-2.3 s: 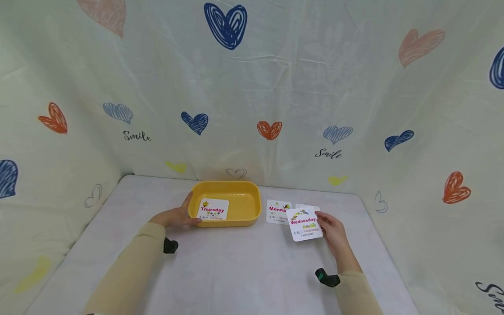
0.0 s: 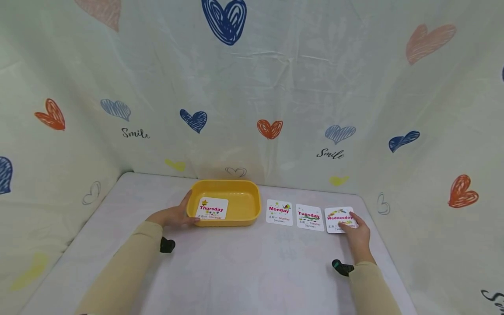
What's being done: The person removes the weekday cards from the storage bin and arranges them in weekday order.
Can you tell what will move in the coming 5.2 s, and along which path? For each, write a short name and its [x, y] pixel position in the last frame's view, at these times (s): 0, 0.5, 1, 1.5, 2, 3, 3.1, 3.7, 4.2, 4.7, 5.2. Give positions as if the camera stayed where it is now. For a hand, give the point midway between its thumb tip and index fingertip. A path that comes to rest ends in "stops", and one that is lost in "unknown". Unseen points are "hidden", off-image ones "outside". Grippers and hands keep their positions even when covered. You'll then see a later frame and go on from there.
right hand: [347, 220] [349, 222] [348, 224] [348, 225] [348, 225] [316, 211] [312, 209] [277, 199] [244, 201] [225, 201] [219, 203]

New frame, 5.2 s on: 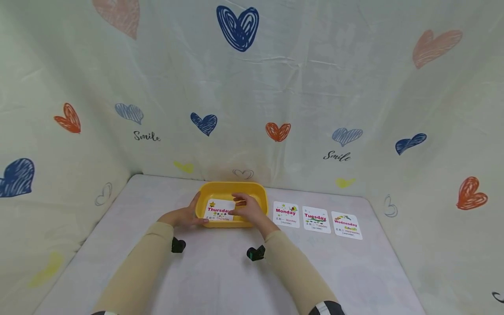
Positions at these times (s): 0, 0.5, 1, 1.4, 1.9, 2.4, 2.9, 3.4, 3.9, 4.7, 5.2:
Thursday flashcard: [220, 210] [220, 211] [220, 211] [220, 210] [220, 210] [221, 208] [227, 207] [233, 202] [241, 200] [257, 206] [270, 215]
right hand: [227, 205] [224, 209] [225, 211] [225, 211] [228, 210] [230, 206] [234, 204] [242, 195] [250, 196] [268, 202] [279, 214]

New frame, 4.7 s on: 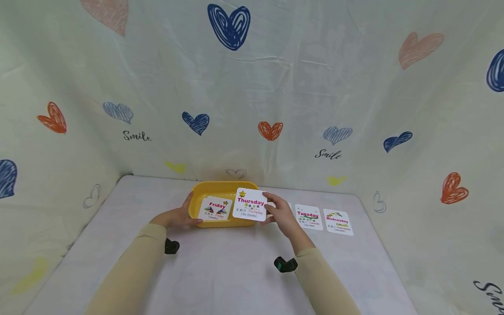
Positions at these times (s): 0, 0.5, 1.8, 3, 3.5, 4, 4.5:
Thursday flashcard: [250, 205] [263, 213] [280, 238] stops
right hand: [261, 200] [272, 212] [288, 236] [287, 240] stops

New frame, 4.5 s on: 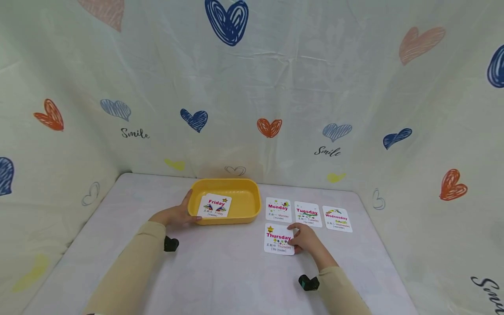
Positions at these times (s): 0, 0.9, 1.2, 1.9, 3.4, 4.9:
right hand: [287, 239] [276, 220] [260, 212] [232, 206] [221, 206] [224, 204]

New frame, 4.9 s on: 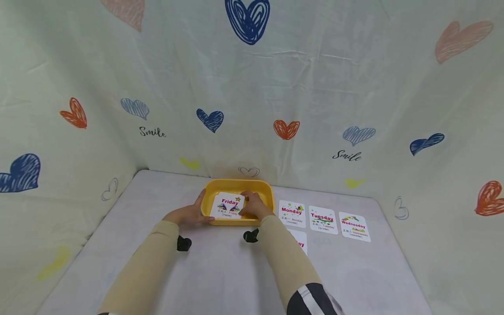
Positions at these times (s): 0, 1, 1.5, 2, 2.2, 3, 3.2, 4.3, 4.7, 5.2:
Friday flashcard: [229, 205] [232, 203] [233, 195] [239, 199] [244, 202] [268, 217] [273, 219] [307, 243] [319, 246] [326, 248]
right hand: [237, 205] [240, 196] [244, 190] [250, 192] [254, 194] [278, 206] [283, 209] [318, 232] [330, 238] [340, 243]

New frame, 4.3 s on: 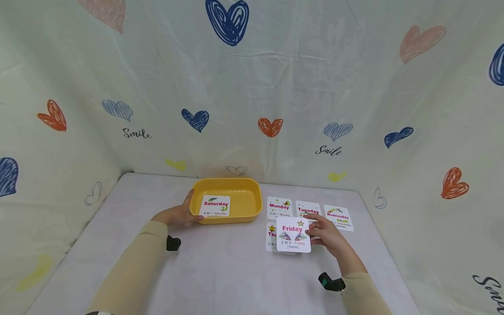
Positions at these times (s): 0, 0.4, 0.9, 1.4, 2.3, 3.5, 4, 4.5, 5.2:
Friday flashcard: [293, 234] [305, 238] [312, 239] [314, 242] stops
right hand: [304, 225] [316, 230] [325, 234] [327, 236] [327, 239] [312, 226] [285, 216] [261, 206] [235, 200]

